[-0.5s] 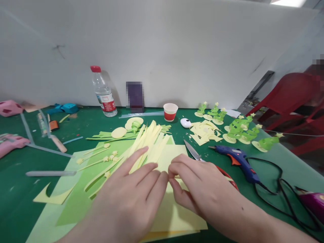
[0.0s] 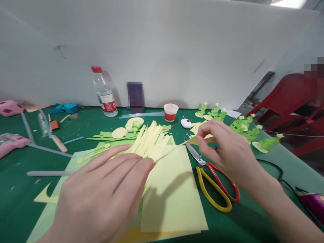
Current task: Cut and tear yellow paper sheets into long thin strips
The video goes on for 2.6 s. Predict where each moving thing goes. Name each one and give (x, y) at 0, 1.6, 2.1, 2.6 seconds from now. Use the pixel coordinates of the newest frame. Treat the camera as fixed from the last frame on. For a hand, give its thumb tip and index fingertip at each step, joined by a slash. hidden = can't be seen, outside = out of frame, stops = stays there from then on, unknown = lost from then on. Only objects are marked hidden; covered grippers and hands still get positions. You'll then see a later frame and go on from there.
folded yellow paper strip: (170, 153) (190, 151) (169, 155) (165, 159)
left hand: (140, 168)/(151, 172) (139, 139)/(141, 145) (166, 152)/(166, 139) (165, 154)/(157, 144)
right hand: (202, 137)/(200, 144) (206, 153)/(213, 170) (173, 156)/(165, 161) (159, 172)/(151, 164)

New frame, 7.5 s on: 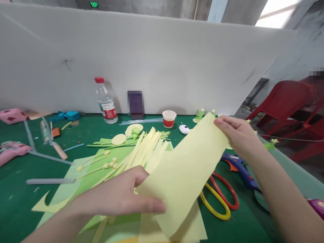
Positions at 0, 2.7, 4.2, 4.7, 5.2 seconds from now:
folded yellow paper strip: (183, 172) (177, 206) (150, 214) (160, 206) (153, 183)
right hand: (210, 120)/(213, 131) (197, 160)/(199, 168) (172, 186)/(166, 195) (173, 186)/(171, 189) (202, 146)/(202, 152)

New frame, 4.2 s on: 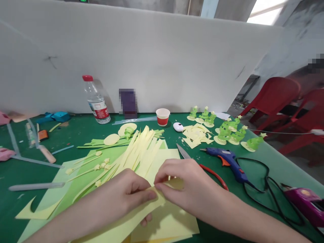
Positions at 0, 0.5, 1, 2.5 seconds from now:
folded yellow paper strip: (137, 215) (149, 206) (143, 183) (153, 175)
right hand: (161, 185)/(155, 194) (163, 184)/(161, 188) (192, 143)/(193, 149) (179, 170)/(184, 185)

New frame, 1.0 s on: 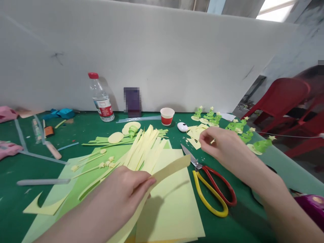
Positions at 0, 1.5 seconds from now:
folded yellow paper strip: (149, 184) (161, 176)
left hand: (156, 183)/(145, 207) (141, 164)/(160, 155)
right hand: (200, 144)/(201, 150) (187, 172)/(193, 187)

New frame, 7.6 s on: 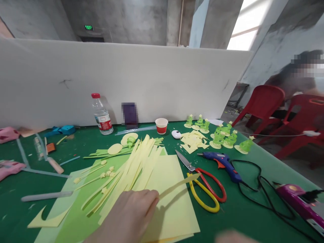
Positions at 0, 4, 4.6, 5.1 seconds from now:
folded yellow paper strip: (170, 190) (144, 160) (159, 149) (166, 166)
left hand: (151, 199)/(151, 217) (130, 166)/(125, 178) (157, 155)/(162, 161) (169, 179)/(166, 174)
right hand: (192, 224)/(181, 212) (189, 136)/(183, 126) (168, 161)/(170, 163) unknown

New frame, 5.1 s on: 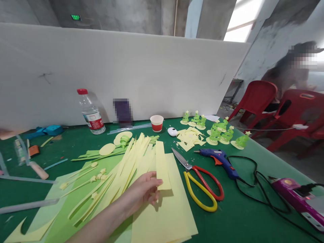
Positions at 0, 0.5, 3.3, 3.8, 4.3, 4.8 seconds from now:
folded yellow paper strip: (162, 166) (161, 167) (165, 172) (164, 172) (156, 169) (154, 175)
scissors with red and yellow handles: (196, 175) (191, 173) hidden hidden (218, 211) (194, 187)
left hand: (165, 180)/(162, 175) (164, 185)/(155, 184) (173, 183)/(162, 189) (173, 184)/(163, 190) (162, 173)/(153, 179) (161, 173)/(157, 179)

